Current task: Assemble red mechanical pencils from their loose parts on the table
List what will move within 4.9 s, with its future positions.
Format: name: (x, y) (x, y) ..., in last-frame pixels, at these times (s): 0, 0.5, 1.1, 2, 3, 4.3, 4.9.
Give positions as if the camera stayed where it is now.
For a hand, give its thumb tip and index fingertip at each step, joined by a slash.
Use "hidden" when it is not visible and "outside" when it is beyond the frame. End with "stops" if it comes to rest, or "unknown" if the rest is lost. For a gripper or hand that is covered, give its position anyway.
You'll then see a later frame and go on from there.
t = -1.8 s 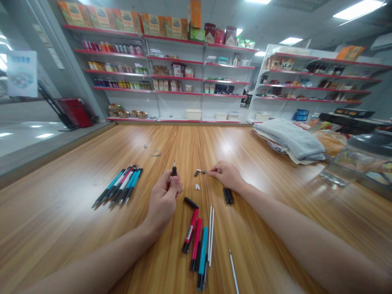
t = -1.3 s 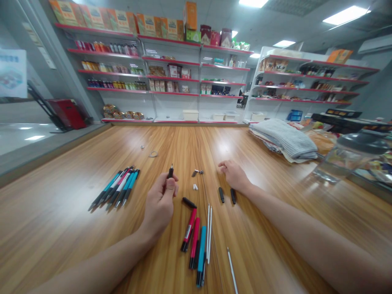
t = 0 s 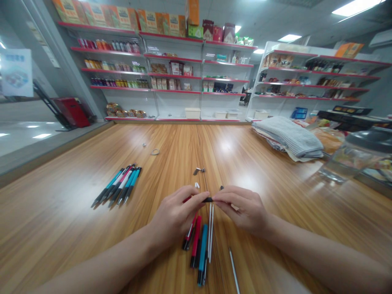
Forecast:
red mechanical pencil with black grip: (205, 200) (204, 199) (206, 202) (210, 188) (209, 187) (161, 200) (155, 188)
small metal cone tip: (213, 199) hidden hidden (236, 189) (235, 190) (164, 227) (162, 213)
left hand: (199, 206)/(211, 194) (202, 205)/(210, 196) (202, 206)/(207, 204) (188, 181)/(186, 199) (189, 181)/(188, 197) (163, 170)/(156, 186) (152, 159)/(145, 174)
right hand: (220, 204)/(215, 201) (219, 203)/(218, 204) (223, 202)/(230, 211) (238, 190)/(240, 197) (236, 192)/(238, 197) (226, 195)/(229, 205) (225, 196)/(233, 207)

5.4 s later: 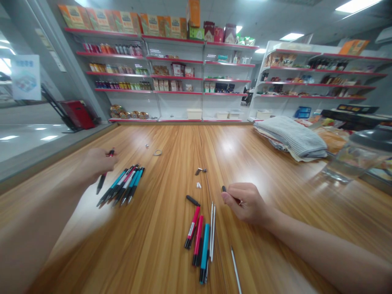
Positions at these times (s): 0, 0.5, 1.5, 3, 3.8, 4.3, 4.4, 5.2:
red mechanical pencil with black grip: (127, 186) (105, 185) (112, 190) hidden hidden hidden hidden hidden
bunch of assembled pencils: (123, 185) (123, 185) (125, 188) (126, 191) stops

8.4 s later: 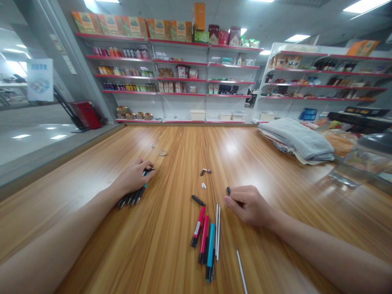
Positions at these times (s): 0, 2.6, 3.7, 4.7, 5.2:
red pencil barrel with black end: (198, 226) (198, 226) (192, 213) (182, 185) (184, 186)
thin white inner tube: (219, 233) (219, 233) (219, 232) (213, 233) (210, 201)
left hand: (155, 172)/(154, 168) (193, 203)/(207, 197) (192, 216)/(190, 217) (186, 186)/(182, 184) (187, 184)/(181, 179)
right hand: (228, 201)/(243, 210) (254, 212)/(248, 213) (225, 216)/(224, 217) (223, 214)/(221, 217) (226, 203)/(220, 201)

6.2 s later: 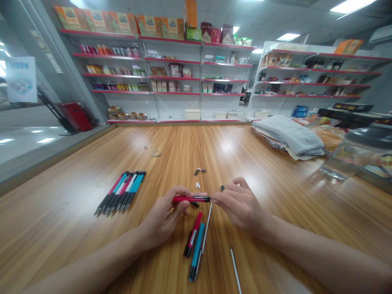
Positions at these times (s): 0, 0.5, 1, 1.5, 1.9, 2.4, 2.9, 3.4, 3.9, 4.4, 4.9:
red pencil barrel with black end: (190, 199) (186, 193) (175, 182) (176, 186) (176, 192) (181, 202) (173, 205) (172, 212) (175, 190) (181, 184) (183, 185)
thin white inner tube: (211, 198) (210, 199) (207, 196) (208, 194) (207, 197) (209, 198) (206, 194) (210, 202) (225, 189) (222, 191) (229, 192)
left hand: (187, 201)/(189, 197) (182, 195)/(183, 191) (173, 180)/(168, 178) (175, 182)/(170, 178) (180, 189)/(181, 180) (191, 202)/(197, 202) (188, 201)/(187, 210) (187, 206)/(189, 212) (185, 188)/(188, 187) (193, 187)/(198, 186) (187, 185)/(188, 186)
right hand: (219, 202)/(215, 201) (218, 202)/(217, 202) (220, 199)/(219, 200) (220, 199)/(218, 199) (218, 200)/(220, 201) (219, 200)/(220, 199) (221, 195)/(223, 196) (218, 205)/(212, 194) (222, 189)/(222, 199) (219, 189)/(218, 197) (223, 193)/(223, 201)

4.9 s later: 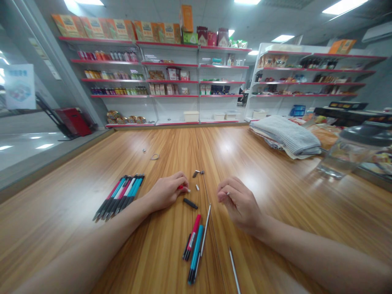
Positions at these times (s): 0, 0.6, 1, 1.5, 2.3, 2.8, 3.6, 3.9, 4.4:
red pencil barrel with black end: (181, 187) (194, 223) (195, 220) hidden hidden hidden (190, 215) (191, 216) (189, 213)
thin white inner tube: (227, 194) (222, 224) (227, 223) (225, 224) (228, 226) (226, 230) (229, 215) (229, 221) (230, 223)
small white plastic cap: (189, 190) (209, 214) (213, 211) (211, 213) (209, 215) (207, 213) (205, 210) (206, 211) (204, 208)
left hand: (186, 187)/(187, 189) (197, 213)/(202, 217) (203, 220)/(201, 210) (202, 218)/(205, 220) (201, 223)/(206, 222) (201, 222)/(202, 228) (201, 215)/(206, 212) (201, 216)/(209, 213) (202, 217)/(206, 217)
right hand: (221, 194)/(221, 203) (215, 221)/(213, 217) (216, 214)/(215, 214) (214, 216)/(216, 217) (214, 220)/(214, 215) (213, 223)/(211, 219) (221, 216)/(215, 211) (213, 214)/(213, 214) (212, 218)/(209, 215)

